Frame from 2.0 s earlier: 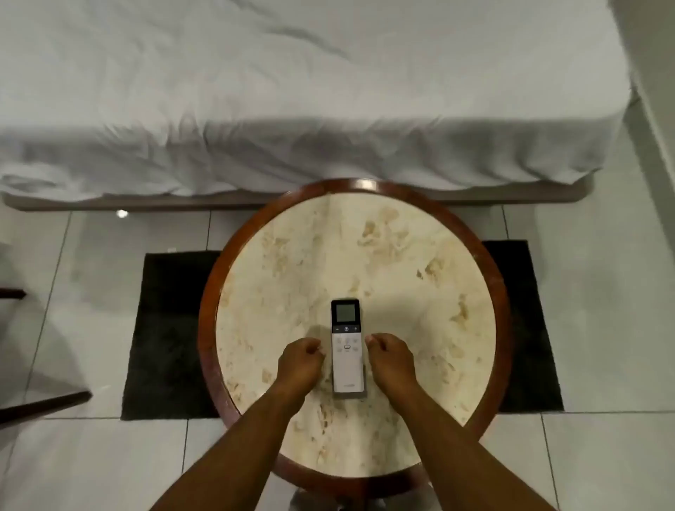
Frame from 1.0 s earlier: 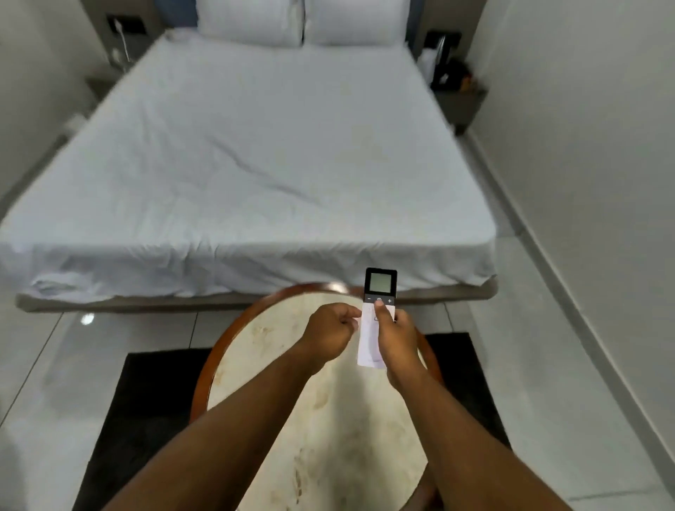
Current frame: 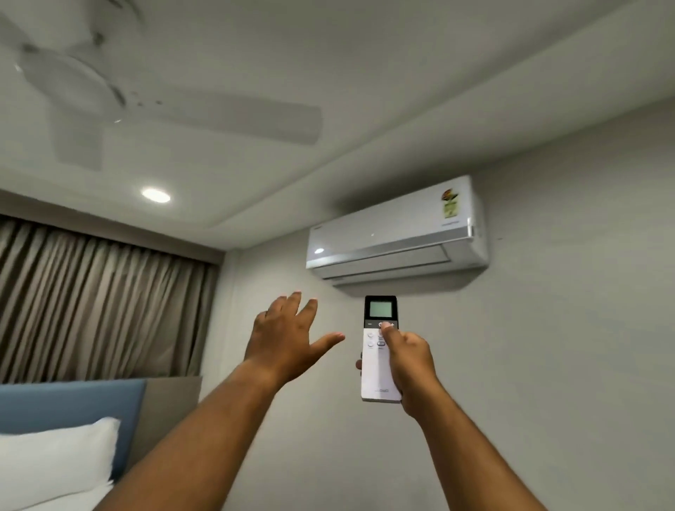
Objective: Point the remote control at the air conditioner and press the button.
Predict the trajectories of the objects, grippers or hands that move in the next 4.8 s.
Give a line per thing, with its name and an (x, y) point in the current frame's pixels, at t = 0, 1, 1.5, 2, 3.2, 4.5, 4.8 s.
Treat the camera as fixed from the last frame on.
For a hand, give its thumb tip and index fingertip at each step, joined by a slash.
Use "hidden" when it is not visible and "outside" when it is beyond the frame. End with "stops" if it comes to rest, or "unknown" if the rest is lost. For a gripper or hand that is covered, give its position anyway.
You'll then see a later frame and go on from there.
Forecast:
white and black remote control: (381, 349) (431, 334) (426, 332) (431, 337) (424, 344) (415, 341) (415, 341)
left hand: (340, 332)/(313, 295) (390, 342)/(354, 284) (388, 339)/(352, 279) (391, 342)/(355, 281) (382, 346)/(344, 287) (373, 345)/(334, 283) (371, 347)/(333, 284)
right hand: (385, 326)/(379, 347) (428, 304)/(428, 325) (426, 302)/(419, 311) (430, 319)/(423, 320) (419, 321)/(415, 323) (414, 328)/(407, 328) (415, 327)/(407, 327)

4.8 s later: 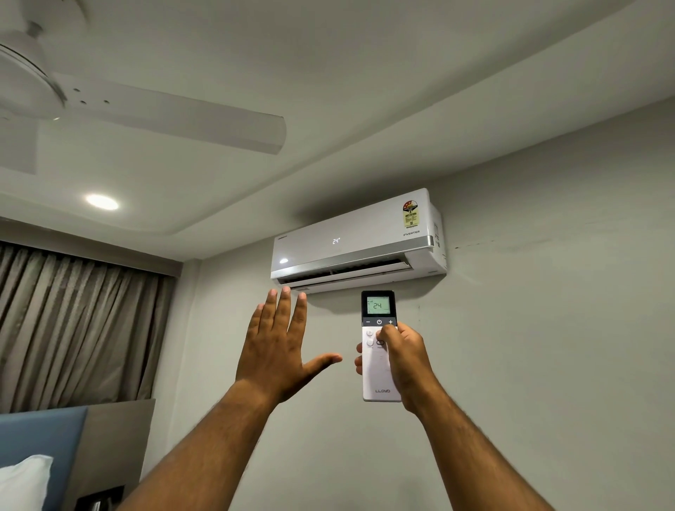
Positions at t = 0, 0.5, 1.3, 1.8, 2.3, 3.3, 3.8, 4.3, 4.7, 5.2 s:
white and black remote control: (381, 346) (380, 345) (388, 342) (392, 337) (392, 337) (389, 340) (391, 338) (395, 341) stops
left hand: (337, 354)/(298, 291) (330, 351)/(292, 289) (327, 348)/(290, 290) (327, 346)/(291, 287) (328, 346)/(291, 287) (324, 345)/(288, 287) (328, 340)/(291, 284) (335, 344)/(298, 286) stops
right hand: (381, 332)/(373, 332) (379, 332)/(371, 332) (388, 330)/(380, 330) (391, 325)/(384, 325) (391, 323)/(385, 324) (386, 325)/(382, 324) (387, 323)/(383, 322) (391, 325)/(387, 324) stops

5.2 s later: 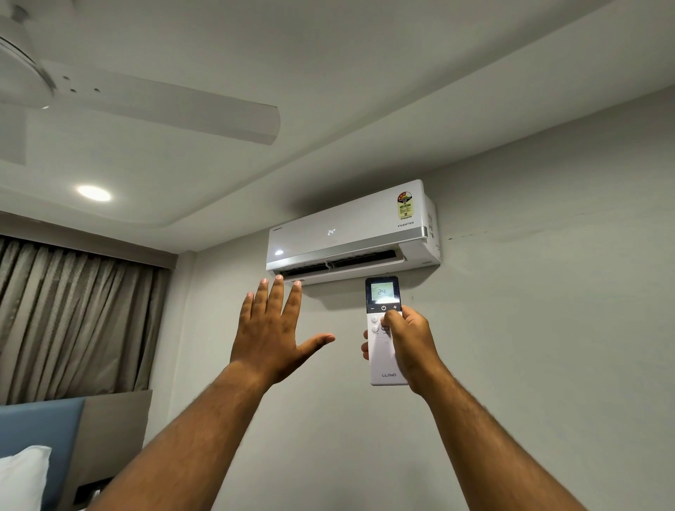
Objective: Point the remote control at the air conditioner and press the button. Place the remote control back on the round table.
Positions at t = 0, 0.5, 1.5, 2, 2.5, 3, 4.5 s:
white and black remote control: (386, 331) (383, 336) (373, 341) (332, 342) (158, 408) outside hidden
left hand: (328, 335)/(293, 279) (325, 333)/(290, 279) (316, 328)/(276, 288) (271, 315)/(256, 317) (114, 405)/(128, 406) outside unknown
right hand: (382, 316)/(379, 316) (381, 322)/(376, 320) (371, 327)/(366, 326) (338, 326)/(328, 333) (157, 394)/(140, 403) outside unknown

